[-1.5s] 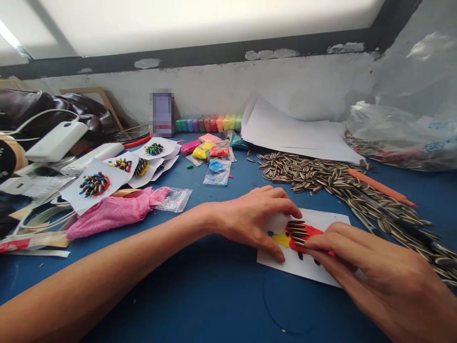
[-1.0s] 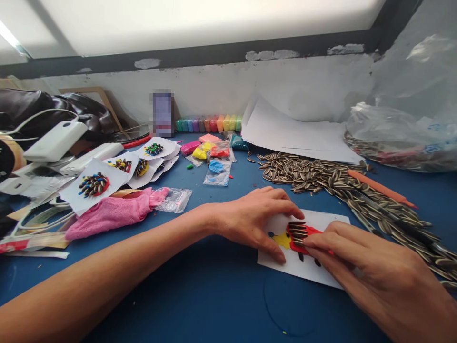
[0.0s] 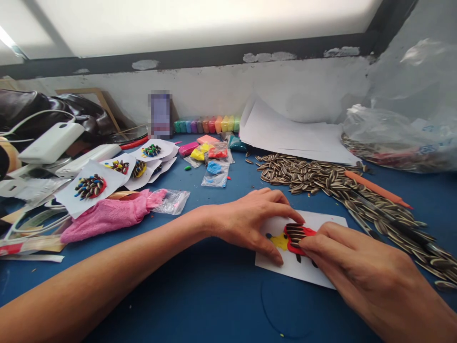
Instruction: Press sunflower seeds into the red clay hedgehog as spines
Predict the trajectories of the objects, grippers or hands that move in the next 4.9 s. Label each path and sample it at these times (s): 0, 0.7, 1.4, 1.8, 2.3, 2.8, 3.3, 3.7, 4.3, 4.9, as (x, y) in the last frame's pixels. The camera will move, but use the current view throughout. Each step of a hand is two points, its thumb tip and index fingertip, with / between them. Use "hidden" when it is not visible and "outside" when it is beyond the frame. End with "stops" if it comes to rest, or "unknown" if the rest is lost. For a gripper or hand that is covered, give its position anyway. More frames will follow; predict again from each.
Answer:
striped sunflower seed: hidden hidden hidden (342, 193) (338, 247) (304, 258) (297, 251) (296, 251) (296, 251) (300, 252)
left hand: (288, 266)/(306, 228) (292, 265)/(307, 226) (294, 268)/(307, 226) (293, 265)/(308, 226) (289, 262)/(304, 224) (288, 261)/(304, 223) (288, 261)/(305, 225) (288, 260)/(304, 224) (289, 262)/(307, 226) (303, 243)/(309, 215)
right hand: (313, 247)/(298, 250) (362, 201)/(354, 208) (339, 194)/(332, 202) (354, 195)/(344, 197) (343, 252)/(335, 251) (323, 266)/(310, 266) (319, 252)/(307, 258) (317, 250)/(307, 258) (316, 250)/(310, 264) (328, 247)/(329, 256)

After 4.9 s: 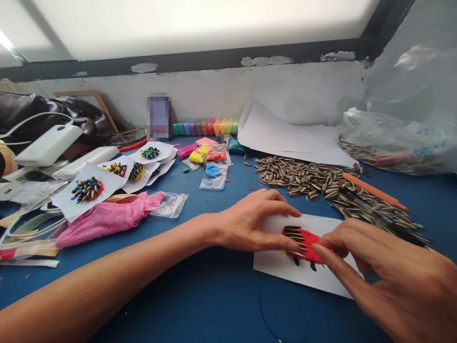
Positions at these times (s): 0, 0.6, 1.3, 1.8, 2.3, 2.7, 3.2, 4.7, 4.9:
left hand: (301, 246)/(307, 218) (335, 288)/(301, 212) (333, 289)/(300, 215) (332, 286)/(300, 216) unknown
right hand: (325, 250)/(327, 259) (341, 234)/(316, 224) (326, 246)/(297, 225) (325, 246)/(297, 225) (336, 241)/(308, 221) (335, 240)/(308, 222) (345, 207)/(334, 210) (305, 187)/(300, 193) (311, 183)/(307, 189)

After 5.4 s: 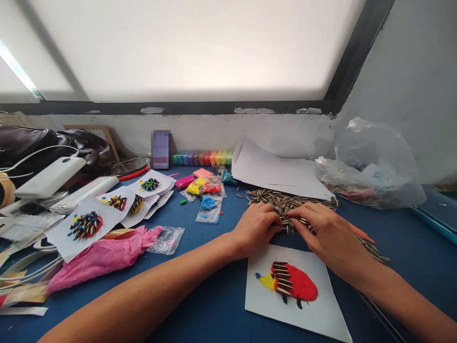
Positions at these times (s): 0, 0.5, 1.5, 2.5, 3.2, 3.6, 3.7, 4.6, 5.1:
striped sunflower seed: hidden (302, 220) (291, 255) (289, 264) stops
left hand: (280, 227)/(280, 229) (303, 224)/(305, 223) (269, 251)/(286, 255) (267, 252)/(287, 259) (270, 252)/(286, 260) (269, 253)/(286, 264) (269, 253)/(286, 264) (269, 253)/(286, 261) (271, 252)/(281, 252)
right hand: (295, 218)/(288, 218) (300, 218)/(292, 220) (299, 255)/(289, 259) (296, 258)/(291, 269) (293, 260)/(288, 270) (292, 260)/(289, 271) (292, 260)/(290, 271) (300, 255)/(290, 260) (301, 237)/(296, 239)

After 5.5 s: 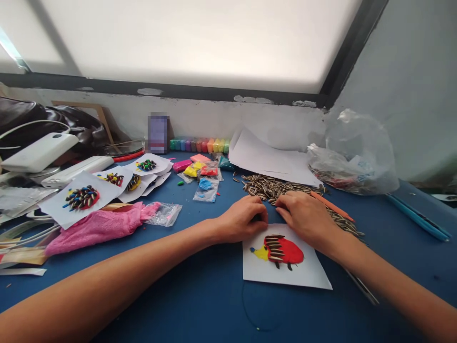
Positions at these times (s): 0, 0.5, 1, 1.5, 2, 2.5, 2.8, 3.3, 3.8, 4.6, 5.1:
striped sunflower seed: hidden hidden hidden (296, 220) (291, 234) (286, 235) (284, 236) (282, 234) (279, 234) stops
left hand: (264, 223)/(265, 226) (265, 220)/(267, 222) (264, 218)/(267, 223) (264, 217)/(267, 222) (255, 214)/(270, 216) (249, 230)/(273, 223) (251, 230)/(272, 227) (255, 225)/(273, 226) (254, 230)/(277, 227) (263, 229)/(277, 233) (263, 232)/(277, 235)
right hand: (281, 206)/(278, 210) (275, 208)/(279, 206) (288, 204)/(282, 213) (301, 219)/(297, 226) (299, 232)/(293, 239) (297, 236)/(289, 241) (294, 236)/(287, 240) (292, 234)/(286, 240) (288, 233)/(283, 237) (287, 233)/(279, 241) (287, 232)/(278, 242)

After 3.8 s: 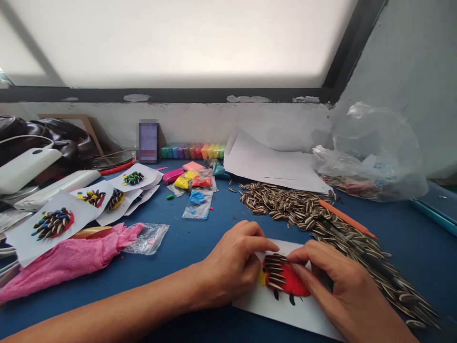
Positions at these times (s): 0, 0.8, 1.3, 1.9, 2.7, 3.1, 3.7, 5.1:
left hand: (252, 257)/(280, 251) (263, 256)/(280, 259) (263, 259)/(280, 262) (262, 254)/(279, 260) (259, 254)/(278, 257) (255, 254)/(280, 256) (251, 254)/(279, 254) (257, 253)/(279, 260)
right hand: (294, 260)/(287, 267) (292, 261)/(283, 271) (292, 259)/(282, 271) (291, 249)/(286, 258) (288, 249)/(279, 257) (289, 252)/(284, 261) (290, 252)/(285, 261) (291, 250)/(288, 264)

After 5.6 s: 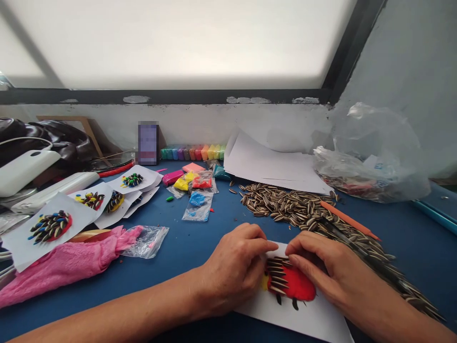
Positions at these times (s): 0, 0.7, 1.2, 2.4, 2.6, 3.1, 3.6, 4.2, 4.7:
striped sunflower seed: hidden hidden hidden hidden hidden hidden (304, 230) (301, 247) (292, 264)
left hand: (261, 252)/(280, 251) (266, 256)/(274, 262) (267, 256)/(272, 265) (254, 242)/(271, 236) (253, 244)/(268, 239) (259, 241)/(263, 245) (259, 240)/(265, 246) (251, 242)/(274, 243) (276, 304)/(284, 248)
right hand: (292, 252)/(288, 264) (299, 261)/(274, 262) (301, 260)/(274, 262) (308, 225)/(303, 232) (313, 222)/(305, 224) (319, 222)/(317, 227) (311, 230)/(305, 235) (309, 244)/(304, 254) (304, 263)/(297, 272)

